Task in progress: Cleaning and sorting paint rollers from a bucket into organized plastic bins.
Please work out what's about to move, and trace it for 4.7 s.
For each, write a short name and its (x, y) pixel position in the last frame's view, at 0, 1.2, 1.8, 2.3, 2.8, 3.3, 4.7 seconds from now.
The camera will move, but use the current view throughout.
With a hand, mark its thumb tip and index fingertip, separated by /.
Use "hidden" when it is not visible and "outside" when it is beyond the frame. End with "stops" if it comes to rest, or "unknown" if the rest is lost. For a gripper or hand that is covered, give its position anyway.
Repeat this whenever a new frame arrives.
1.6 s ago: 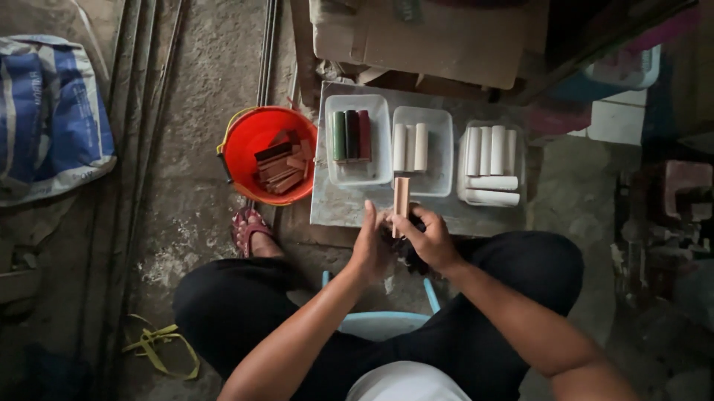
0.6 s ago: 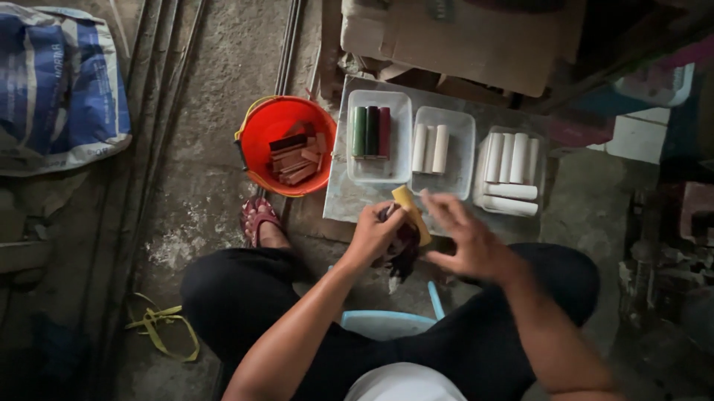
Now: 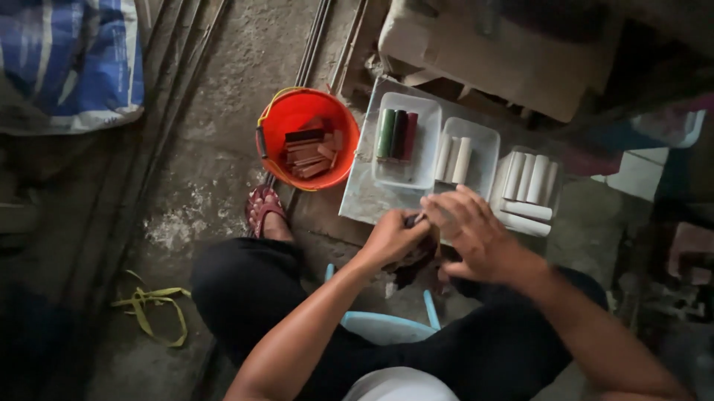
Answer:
dark cleaning rag: (411, 258) (407, 231) (396, 258) (391, 273) (389, 265) (395, 265) (469, 209)
dark glossy ridged tile trim: (305, 135) (305, 135) (305, 135) (305, 135) (312, 135) (316, 138) (412, 185)
left hand: (431, 217)/(423, 235) (393, 190)/(410, 203) (364, 214)/(357, 210) (324, 157)/(309, 146) (301, 137)/(303, 129) (307, 139)/(305, 144) (374, 153)/(426, 147)
right hand: (439, 267)/(424, 207) (406, 161)/(408, 128) (417, 268)/(385, 237) (407, 293)/(379, 266) (390, 268)/(379, 257) (404, 264)/(384, 255) (467, 218)/(478, 182)

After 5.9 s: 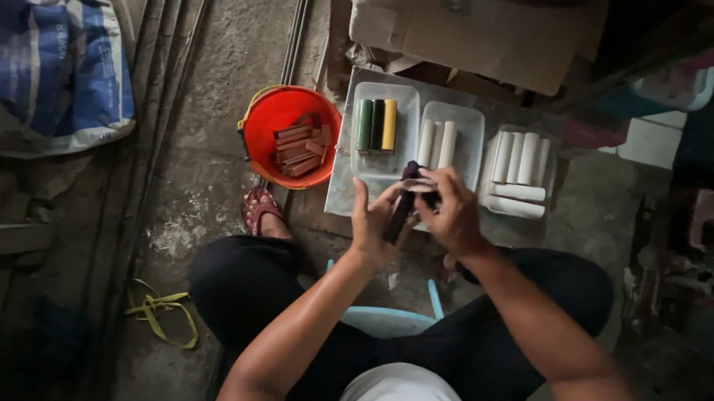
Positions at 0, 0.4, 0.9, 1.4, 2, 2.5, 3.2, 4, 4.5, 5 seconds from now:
dark cleaning rag: (419, 187) (417, 191) (409, 190) (392, 208) (426, 247) (410, 239) (427, 220) (412, 209) (401, 208) (388, 229)
dark glossy ridged tile trim: (398, 216) (397, 217) (394, 219) (384, 226) (372, 188) (411, 198) (449, 182) (429, 196) (419, 202) (405, 227)
left hand: (350, 177)/(413, 180) (352, 178)/(412, 177) (349, 182)/(397, 188) (346, 175)/(405, 171) (338, 157)/(383, 143) (398, 185)/(417, 168) (414, 224)/(424, 198) (395, 211)/(404, 186) (394, 173)/(411, 194) (389, 175)/(405, 219)
right hand: (414, 195)/(421, 173) (412, 194)/(419, 176) (405, 197)/(413, 183) (392, 216)/(398, 204) (416, 212)/(419, 221) (401, 200)/(403, 200) (454, 172)/(463, 150) (435, 213)/(420, 179) (410, 241)/(436, 161) (404, 264)/(410, 184)

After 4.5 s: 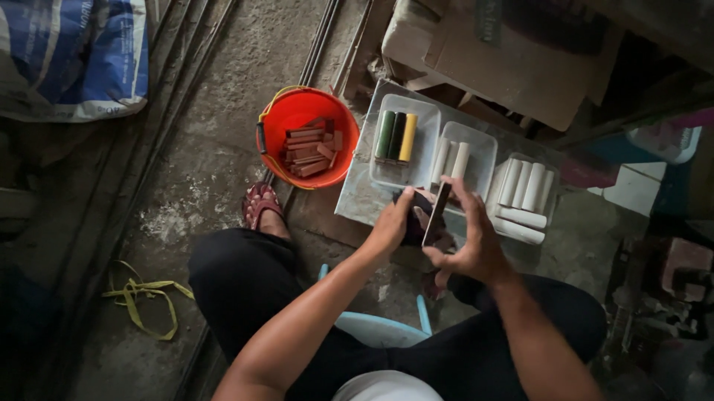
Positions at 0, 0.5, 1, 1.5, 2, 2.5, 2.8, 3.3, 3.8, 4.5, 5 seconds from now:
dark cleaning rag: (415, 218) (403, 236) (406, 233) (402, 238) (398, 238) (400, 241) (415, 242) (384, 287) (393, 282) (395, 282) (405, 282)
dark glossy ridged tile trim: (436, 214) (421, 236) (444, 209) (412, 141) stops
left hand: (415, 183)/(424, 207) (414, 184)/(418, 229) (415, 191)/(401, 230) (416, 207)/(390, 247) (409, 206)/(385, 244) (410, 202)/(388, 239) (413, 213)/(406, 221) (289, 130)/(294, 131) (302, 143)/(302, 135) (323, 144)/(325, 131) (313, 151)/(299, 146)
right hand: (422, 250)/(458, 177) (414, 272)/(432, 195) (431, 250)/(452, 178) (411, 172)/(415, 112) (401, 166)/(403, 120) (407, 158)/(413, 123) (397, 270)/(408, 199) (407, 296)/(369, 288) (394, 287)/(377, 272) (401, 292)/(383, 272) (411, 300)/(382, 270)

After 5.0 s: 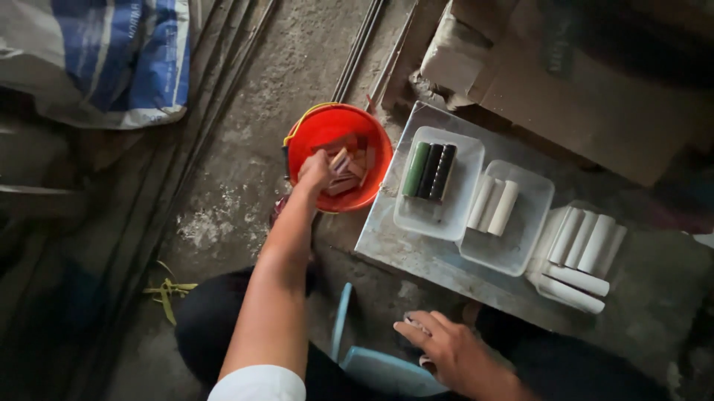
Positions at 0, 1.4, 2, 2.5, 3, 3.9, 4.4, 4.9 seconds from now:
dark cleaning rag: (422, 340) (430, 331) (461, 324) (470, 297) (434, 312) (421, 300) (452, 278) (458, 260)
yellow roller-shaped tile trim: (338, 160) (350, 176) (386, 234) (423, 261) (436, 268) (432, 266) (431, 270) (430, 273)
left hand: (340, 170)/(327, 163) (352, 188)/(361, 131) (395, 252)/(400, 180) (424, 234)/(446, 225) (394, 231)/(451, 243) (390, 231)/(447, 240) (431, 252)/(445, 231) (431, 250)/(445, 237)
right hand: (428, 359)/(397, 325) (428, 335)/(422, 298) (469, 324)/(467, 282) (445, 309)/(460, 270) (417, 330)/(426, 300) (416, 323)/(425, 310) (453, 274)/(463, 254) (451, 277)/(455, 251)

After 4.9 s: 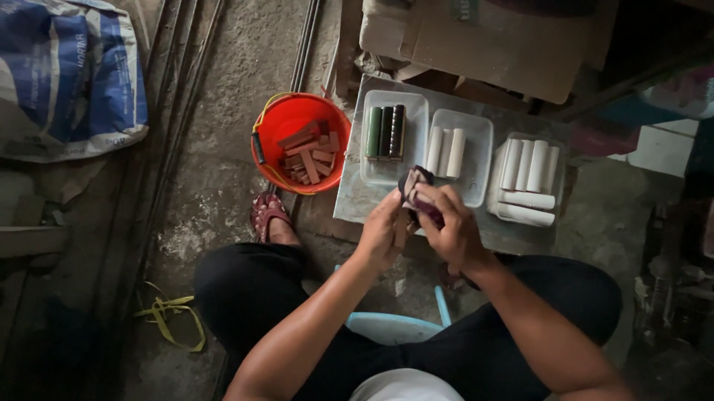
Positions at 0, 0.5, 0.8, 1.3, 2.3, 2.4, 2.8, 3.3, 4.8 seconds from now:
dark cleaning rag: (421, 195) (414, 235) (430, 243) (437, 229) (390, 257) (386, 260) (377, 258) (384, 252) (394, 294)
yellow roller-shaped tile trim: (402, 217) (377, 191) (412, 214) (421, 213) (406, 146) (390, 138) (371, 130) (367, 132) (376, 125)
left hand: (398, 196)/(409, 184) (371, 170)/(367, 158) (412, 186)/(411, 174) (413, 200)/(427, 205) (402, 223)/(397, 232) (402, 224)/(396, 233) (392, 223)/(386, 233) (395, 218)/(385, 228) (319, 168)/(297, 153)
right hand: (419, 212)/(417, 187) (406, 239)/(406, 223) (422, 221)/(414, 223) (415, 225)/(431, 175) (405, 184)/(412, 129) (392, 170)/(394, 120) (372, 160)/(376, 119) (369, 158)/(372, 113) (411, 292)/(380, 279)

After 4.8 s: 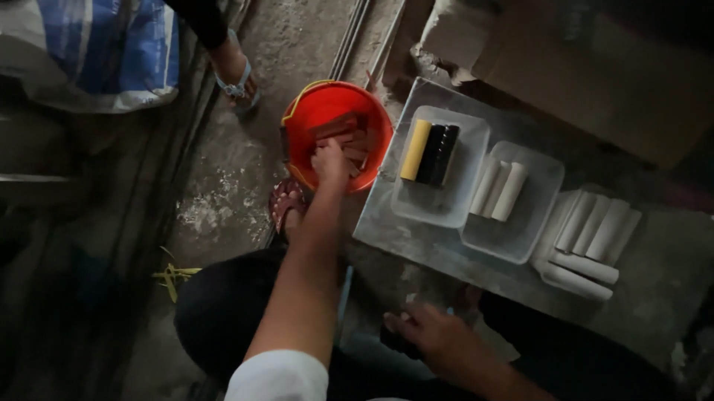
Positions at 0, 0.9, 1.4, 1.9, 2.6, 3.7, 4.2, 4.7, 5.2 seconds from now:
dark cleaning rag: (399, 336) (481, 261) (458, 261) (431, 276) (445, 273) (447, 281) (439, 297) (414, 287) (434, 325)
blue roller-shaped tile trim: hidden (429, 250) (422, 251) (420, 263) (419, 273) (411, 251) (426, 273) (428, 296) (466, 276)
left hand: (347, 163)/(326, 142) (422, 220)/(463, 219) (384, 211)/(460, 217) (401, 222)/(464, 230) (395, 212)/(466, 235) (375, 216)/(446, 217) (393, 227)/(454, 238) (427, 248)/(452, 262) (482, 293)/(472, 289)
right hand: (419, 338)/(388, 318) (484, 259)/(485, 232) (451, 256)/(457, 234) (433, 268)/(438, 248) (439, 266)/(443, 245) (446, 279)/(447, 258) (431, 277)/(422, 258) (423, 297)/(418, 277) (464, 283)/(463, 258)

